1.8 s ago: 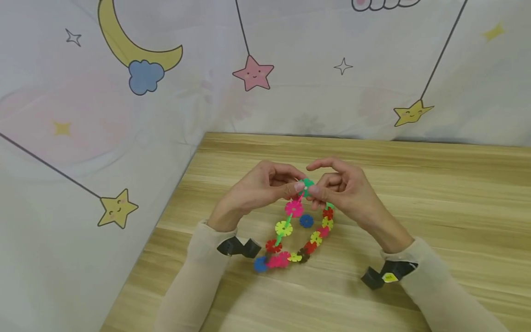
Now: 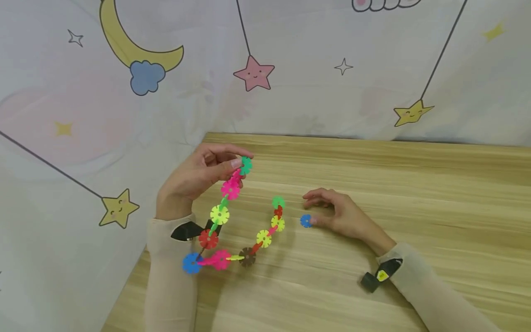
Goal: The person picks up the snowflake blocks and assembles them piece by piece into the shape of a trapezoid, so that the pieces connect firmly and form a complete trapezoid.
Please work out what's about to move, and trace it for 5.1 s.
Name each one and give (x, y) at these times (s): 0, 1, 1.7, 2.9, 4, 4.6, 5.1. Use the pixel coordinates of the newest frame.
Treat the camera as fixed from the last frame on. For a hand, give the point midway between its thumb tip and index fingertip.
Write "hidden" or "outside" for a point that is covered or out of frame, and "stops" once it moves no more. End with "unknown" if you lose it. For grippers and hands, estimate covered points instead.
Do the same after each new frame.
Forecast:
multicolored snowflake block chain: (236, 224) (268, 222) (313, 228) (341, 238) (340, 242) (335, 237) (334, 234)
blue snowflake block: (306, 220) (328, 191) (342, 175) (327, 189) stops
left hand: (242, 163) (258, 158) (282, 167) (306, 179) (312, 185) (312, 181) (317, 190)
right hand: (300, 210) (323, 189) (340, 178) (323, 194) stops

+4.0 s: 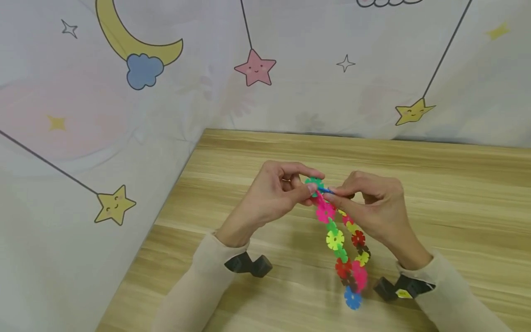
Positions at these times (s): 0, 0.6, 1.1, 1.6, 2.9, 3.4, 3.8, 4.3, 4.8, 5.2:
multicolored snowflake block chain: (342, 242) (337, 237) (336, 234) (335, 226) (336, 229) (333, 227) (333, 225) (335, 224) (337, 223) (340, 227)
blue snowflake block: (324, 191) (326, 188) (326, 190) (325, 186) (312, 172) (316, 176) (317, 175) (320, 177) (322, 179) (323, 186)
left hand: (313, 184) (314, 180) (319, 189) (315, 184) (304, 170) (308, 169) (308, 170) (311, 173) (313, 174) (315, 181)
right hand: (324, 199) (323, 196) (324, 197) (343, 164) (335, 172) (331, 177) (330, 183) (328, 183) (328, 184) (327, 190)

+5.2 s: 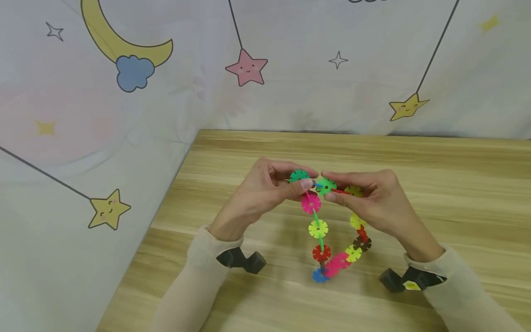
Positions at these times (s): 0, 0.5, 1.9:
multicolored snowflake block chain: (334, 226) (338, 216) (347, 204)
blue snowflake block: (316, 185) (316, 177) (308, 171)
left hand: (308, 180) (306, 177) (307, 165)
right hand: (320, 189) (346, 174) (383, 193)

